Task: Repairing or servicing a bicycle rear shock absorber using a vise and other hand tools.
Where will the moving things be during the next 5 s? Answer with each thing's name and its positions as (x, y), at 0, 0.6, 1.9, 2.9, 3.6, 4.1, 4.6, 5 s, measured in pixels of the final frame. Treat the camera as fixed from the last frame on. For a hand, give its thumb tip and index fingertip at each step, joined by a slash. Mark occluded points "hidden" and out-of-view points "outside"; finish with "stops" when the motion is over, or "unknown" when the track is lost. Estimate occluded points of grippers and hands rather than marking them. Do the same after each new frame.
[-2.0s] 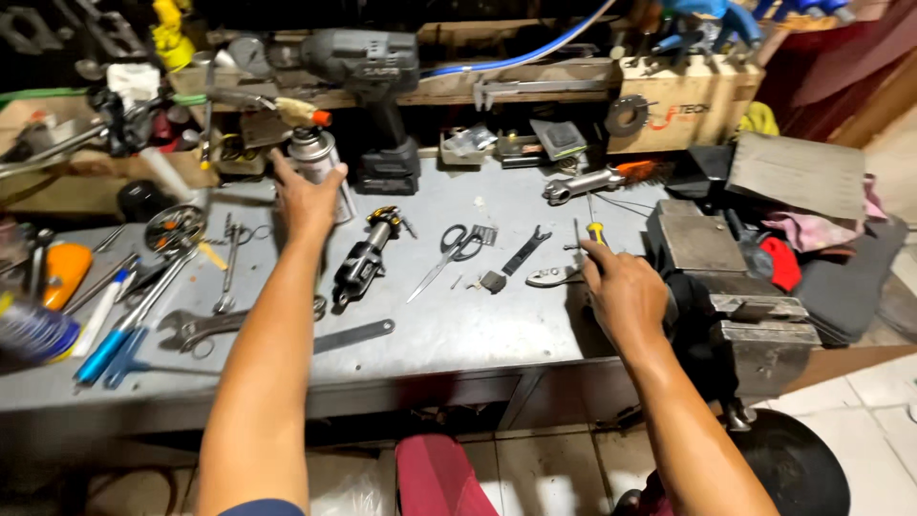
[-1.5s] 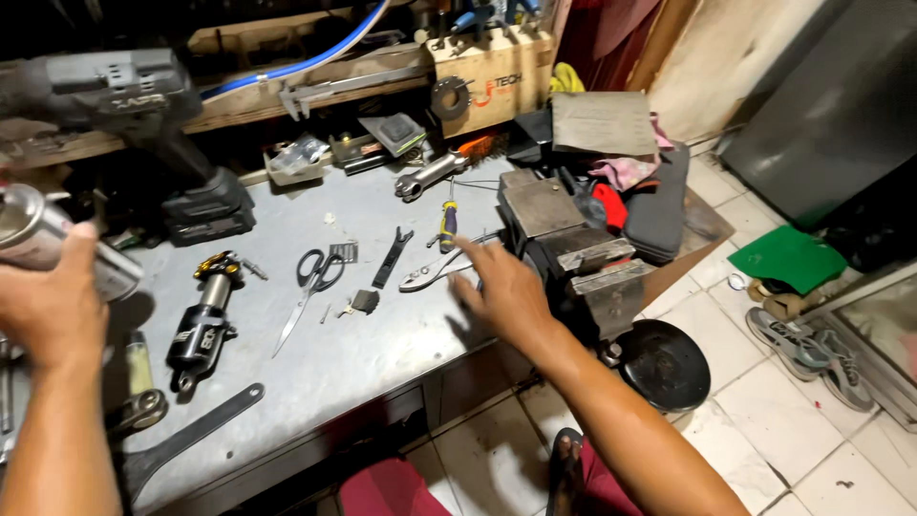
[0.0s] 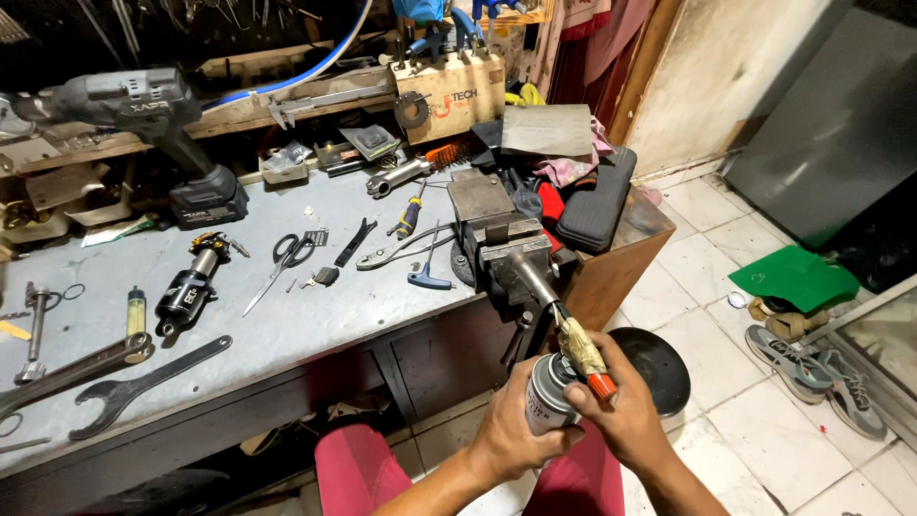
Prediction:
right hand: (567, 387)/(568, 340) (543, 372)/(542, 339) (583, 379)/(610, 367) stops

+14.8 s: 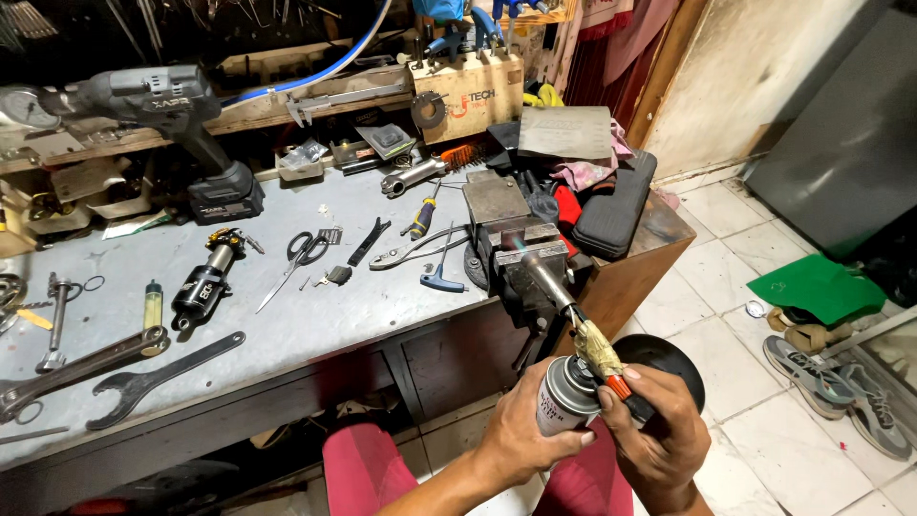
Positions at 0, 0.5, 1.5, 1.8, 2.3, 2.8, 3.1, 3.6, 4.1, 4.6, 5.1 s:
butane canister with torch head: (567, 393) (565, 393) (565, 393) (574, 393) (565, 393) (570, 396) (575, 394) (567, 398) (435, 371) (224, 316) (252, 303)
left hand: (589, 437)/(564, 362) (587, 437)/(562, 361) (588, 438)/(562, 362) (597, 438)/(572, 361) (586, 438)/(564, 361) (592, 441)/(568, 363) (595, 439)/(573, 361) (588, 440)/(556, 364) (459, 409)/(429, 354) (252, 319)/(204, 312) (276, 307)/(239, 286)
right hand: (604, 394)/(632, 380) (601, 394)/(628, 378) (601, 395)/(630, 380) (614, 395)/(642, 382) (601, 395)/(630, 380) (610, 395)/(639, 382) (611, 397)/(648, 382) (627, 397)/(640, 405) (553, 407)/(553, 399) (525, 431)/(533, 426) (510, 432)/(522, 429)

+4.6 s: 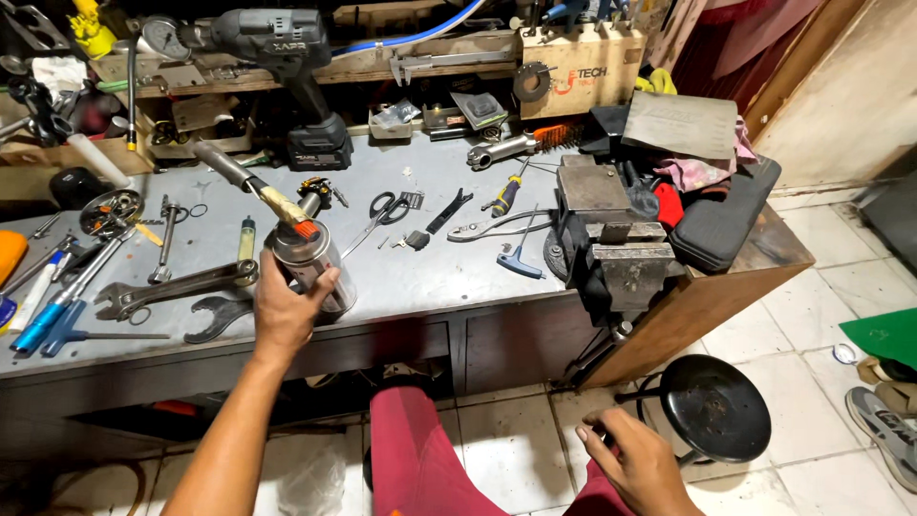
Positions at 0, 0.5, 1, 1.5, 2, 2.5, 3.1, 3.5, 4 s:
butane canister with torch head: (311, 264) (337, 256) (337, 254) stops
metal slip-joint pliers: (490, 228) (490, 228) (490, 228) (490, 228) (490, 228) (495, 225) (491, 213) (518, 349) (651, 392)
left hand: (337, 272)/(294, 257) (360, 265)/(327, 238) (345, 279)/(305, 248) unknown
right hand: (584, 434)/(592, 432) (565, 431)/(577, 431) (563, 432)/(563, 404) (563, 451)/(566, 428) (577, 472)/(581, 455) (583, 464)/(583, 464) (578, 463)/(582, 463) (554, 435)/(572, 388) (654, 407)/(639, 402)

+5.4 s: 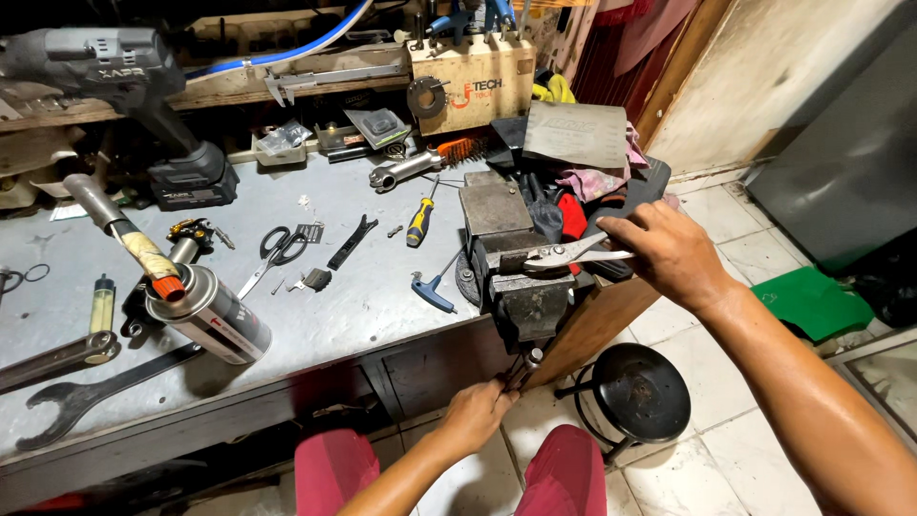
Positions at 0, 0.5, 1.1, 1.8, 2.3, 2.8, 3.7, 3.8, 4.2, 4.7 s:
metal slip-joint pliers: (570, 255) (571, 251) (557, 210) (547, 208) (559, 215) (564, 207) (547, 250) (548, 249) (582, 297) (573, 388)
steel vise handle: (517, 377) (577, 348) (546, 351) stops
small dark metal part: (513, 262) (514, 257) (501, 196) (486, 208) stops
left hand: (515, 394)/(498, 405) (624, 342)/(637, 327) (602, 427)/(609, 428) (453, 478)/(457, 484) (452, 477)/(456, 482) unknown
right hand: (610, 240)/(601, 222) (618, 245)/(604, 222) (604, 235)/(594, 221) (573, 225)/(579, 221) (579, 228)/(593, 240) (580, 225)/(590, 241) (571, 283)/(567, 291) (574, 284)/(569, 291) (603, 332)/(590, 346) (586, 419)/(577, 432)

